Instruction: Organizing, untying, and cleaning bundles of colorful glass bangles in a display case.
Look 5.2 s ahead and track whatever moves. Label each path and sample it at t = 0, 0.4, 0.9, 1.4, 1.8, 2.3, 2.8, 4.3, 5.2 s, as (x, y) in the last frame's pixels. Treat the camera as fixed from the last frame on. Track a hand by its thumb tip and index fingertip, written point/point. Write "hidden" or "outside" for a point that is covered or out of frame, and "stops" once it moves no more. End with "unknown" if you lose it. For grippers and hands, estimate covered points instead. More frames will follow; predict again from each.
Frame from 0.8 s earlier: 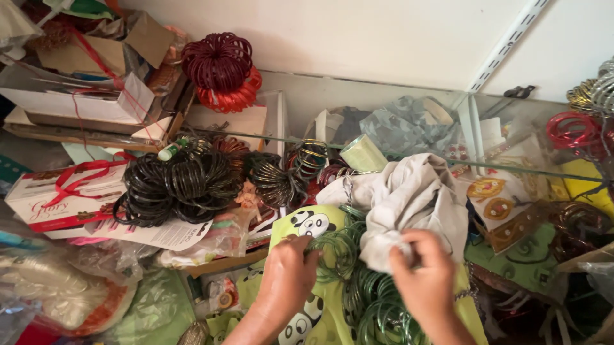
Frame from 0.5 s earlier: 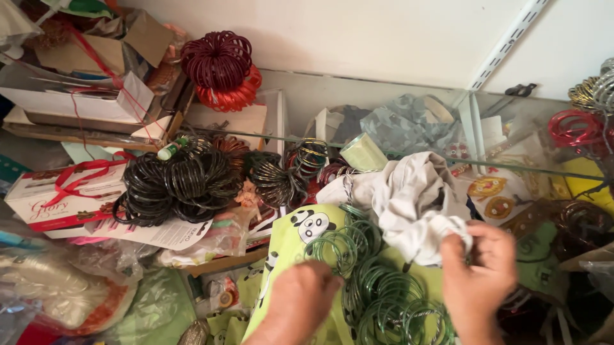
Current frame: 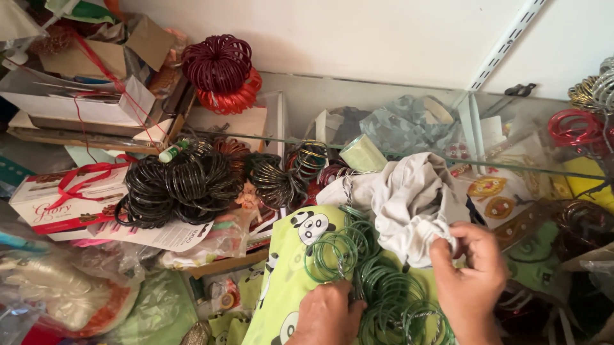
left hand: (361, 306)/(347, 300) (353, 327)/(355, 315) (335, 288)/(337, 284) (342, 298)/(344, 296) (343, 303)/(344, 300) (346, 298)/(349, 301) (349, 301)/(348, 303) (345, 292)/(351, 285) (349, 289)/(347, 284)
right hand: (438, 239)/(453, 232) (433, 243)/(441, 232) (386, 265)/(389, 250) (371, 280)/(367, 266) (370, 281)/(369, 264) (360, 284)/(360, 264) (364, 281)/(364, 263) (368, 273)/(371, 256) (364, 274)/(369, 257)

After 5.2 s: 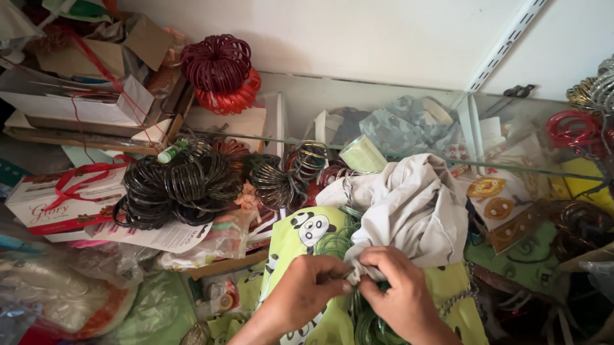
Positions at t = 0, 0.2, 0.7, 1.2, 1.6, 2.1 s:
bunch of green glass bangles: (372, 322) (372, 322) (372, 322) (397, 308) (383, 303) (371, 292)
left hand: (348, 289)/(347, 284) (339, 283)/(342, 279) (310, 257)/(305, 240) (414, 302)/(398, 261) (436, 333)/(398, 285) (383, 344)/(374, 337)
right hand: (364, 274)/(368, 257) (366, 272)/(369, 255) (472, 227)/(481, 222) (474, 226)/(484, 223) (462, 231)/(473, 225) (411, 241)/(416, 235)

